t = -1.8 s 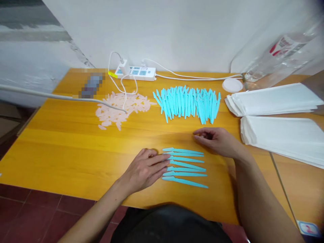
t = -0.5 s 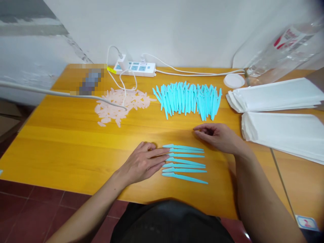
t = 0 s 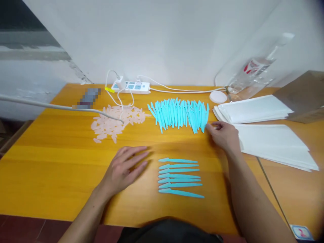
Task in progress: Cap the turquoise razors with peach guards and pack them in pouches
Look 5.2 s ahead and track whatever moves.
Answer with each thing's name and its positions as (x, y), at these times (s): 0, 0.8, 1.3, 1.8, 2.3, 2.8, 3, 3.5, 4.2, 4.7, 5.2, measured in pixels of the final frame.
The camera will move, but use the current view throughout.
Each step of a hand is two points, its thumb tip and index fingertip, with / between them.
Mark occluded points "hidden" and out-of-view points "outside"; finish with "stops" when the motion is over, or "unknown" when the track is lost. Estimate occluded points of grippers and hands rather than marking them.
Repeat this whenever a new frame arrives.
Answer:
turquoise razor: (207, 119) (196, 120) (180, 143) (180, 143) (178, 155) stops
turquoise razor: hidden hidden hidden hidden hidden (203, 119) (204, 119) (180, 136) (179, 137) stops
peach razor guard: hidden (96, 142) (120, 140) (162, 144) (165, 156) (162, 157) stops
peach razor guard: hidden hidden hidden hidden hidden (101, 136) (102, 140) (139, 132) (155, 132) (157, 132) (152, 133)
left hand: (143, 164)/(151, 155) (95, 148)/(98, 144) (122, 143)/(124, 141) (162, 145)/(163, 145) (165, 155)/(168, 156) (101, 141)/(102, 136) (102, 144)/(103, 139) (138, 133)/(138, 131) (155, 134)/(155, 129) (155, 135)/(157, 131) (151, 133)/(152, 131)
right hand: (208, 124)/(212, 125) (207, 126)/(205, 128) (188, 144)/(187, 147) (188, 144)/(187, 149) (185, 153)/(185, 158) (203, 122)/(206, 125) (202, 123)/(204, 126) (192, 137)/(190, 139) (190, 137)/(187, 140) stops

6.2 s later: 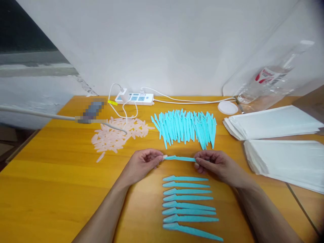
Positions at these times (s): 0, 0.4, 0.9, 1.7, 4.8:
turquoise razor: (185, 159) (185, 160) (185, 162) (186, 173) (182, 179)
peach razor guard: (165, 157) (167, 159) (169, 162) (169, 173) (166, 177)
left hand: (164, 157)/(163, 158) (165, 160)/(164, 160) (167, 163)/(168, 162) (172, 179)/(176, 173) (158, 177)/(166, 156)
right hand: (197, 159)/(195, 163) (197, 160)/(195, 164) (194, 162)/(194, 167) (197, 174)/(196, 175) unknown

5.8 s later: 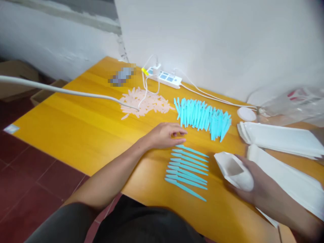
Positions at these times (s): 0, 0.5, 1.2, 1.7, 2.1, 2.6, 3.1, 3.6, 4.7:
turquoise razor: (189, 164) (189, 164) (189, 164) (189, 164) (189, 164) (189, 164) (189, 164) (189, 164) (179, 131)
turquoise razor: (190, 159) (190, 159) (190, 159) (190, 159) (190, 159) (190, 159) (191, 156) (202, 130) hidden
turquoise razor: (190, 155) (190, 155) (190, 155) (192, 152) (184, 129) (202, 141) hidden hidden hidden
turquoise razor: (192, 151) (203, 146) (227, 149) (227, 149) hidden hidden hidden hidden hidden
white padded pouch: (242, 179) (240, 177) (232, 161) (228, 159) (221, 156) (220, 155) (221, 156) (223, 157) (220, 159)
left hand: (185, 141)/(188, 136) (196, 144)/(197, 148) (215, 143)/(219, 140) (192, 149)/(192, 151) (193, 126)/(181, 110) (205, 137)/(204, 134) (188, 154)/(189, 157) (207, 128)/(201, 125) (190, 137)/(187, 122)
right hand: (229, 179)/(232, 157) (235, 185)/(232, 162) (223, 168)/(225, 147) (220, 165)/(222, 146) (211, 160)/(213, 144) (209, 158)/(215, 139) (211, 160)/(220, 138) (213, 161)/(226, 137) (212, 163)/(220, 138)

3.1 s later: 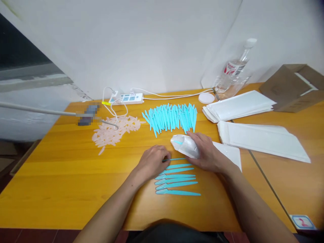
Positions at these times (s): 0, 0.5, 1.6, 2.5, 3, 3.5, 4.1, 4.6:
turquoise razor: (175, 171) (175, 171) (175, 171) (175, 171) (175, 171) (175, 171) (175, 171) (167, 166)
turquoise razor: (176, 166) (176, 166) (150, 144) (171, 149) (177, 148) (175, 150) hidden hidden
turquoise razor: (175, 159) (167, 134) hidden hidden hidden hidden hidden hidden
left hand: (167, 160)/(169, 162) (165, 133)/(162, 132) (155, 147)/(151, 134) (165, 148)/(169, 145) (172, 149)/(178, 147) (170, 151)/(174, 152) (173, 157)/(178, 158) (164, 165)/(167, 164)

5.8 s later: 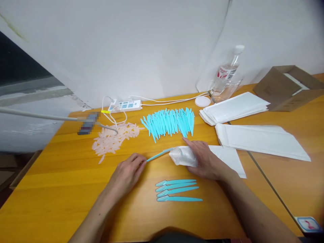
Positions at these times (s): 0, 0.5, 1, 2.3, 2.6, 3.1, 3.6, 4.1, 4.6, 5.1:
turquoise razor: (178, 190) (178, 190) (178, 190) (178, 190) (178, 190) (178, 190) (178, 190) (179, 190) (166, 169) (174, 156)
turquoise razor: (176, 186) (176, 186) (176, 186) (173, 180) (158, 153) (174, 158) (175, 158) hidden hidden hidden
turquoise razor: (176, 182) (176, 182) (177, 179) (174, 157) (174, 157) hidden hidden hidden hidden hidden
left hand: (145, 162)/(147, 164) (178, 165)/(184, 166) (169, 178)/(171, 181) (170, 184)/(170, 188) (163, 155)/(161, 158) (165, 159)/(167, 157) (167, 160)/(171, 161) (180, 190)/(181, 186) (167, 173)/(167, 169) (176, 156)/(169, 154)
right hand: (190, 163)/(183, 139) (190, 165)/(182, 140) (190, 165)/(183, 140) (187, 166)/(182, 141) (187, 166)/(181, 141) (187, 167)/(180, 142) (187, 167)/(180, 142) (184, 171)/(179, 143) (186, 169)/(181, 142) (187, 167)/(181, 141)

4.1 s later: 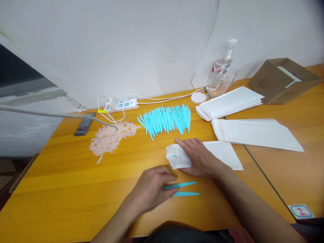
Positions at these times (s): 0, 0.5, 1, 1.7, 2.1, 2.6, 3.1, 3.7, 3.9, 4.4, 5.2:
turquoise razor: (180, 194) (180, 194) (180, 194) (175, 188) (163, 154) hidden hidden hidden hidden hidden hidden
turquoise razor: (177, 186) (164, 166) (171, 153) hidden hidden hidden hidden hidden hidden hidden hidden
white padded pouch: (187, 157) (189, 155) (188, 153) (183, 155) (187, 156) (173, 155) (203, 138) (227, 100) (221, 100) stops
turquoise razor: hidden hidden hidden hidden hidden hidden hidden hidden hidden (147, 127) (161, 156)
left hand: (177, 186)/(179, 182) (164, 170)/(164, 166) (172, 153)/(166, 151) (171, 189)/(173, 193) (168, 154)/(167, 153) (173, 161)/(147, 135) (185, 174)/(151, 127) (157, 175)/(153, 154) (146, 163)/(146, 152) (151, 135)/(150, 138) (120, 140)/(125, 139)
right hand: (181, 167)/(175, 140) (183, 165)/(177, 139) (183, 163)/(177, 138) (182, 166)/(175, 140) (182, 164)/(177, 138) (173, 165)/(183, 122) (199, 145)/(192, 132) (220, 116)/(220, 104) (214, 120)/(216, 102) (151, 147)/(155, 155) (164, 154)/(169, 160)

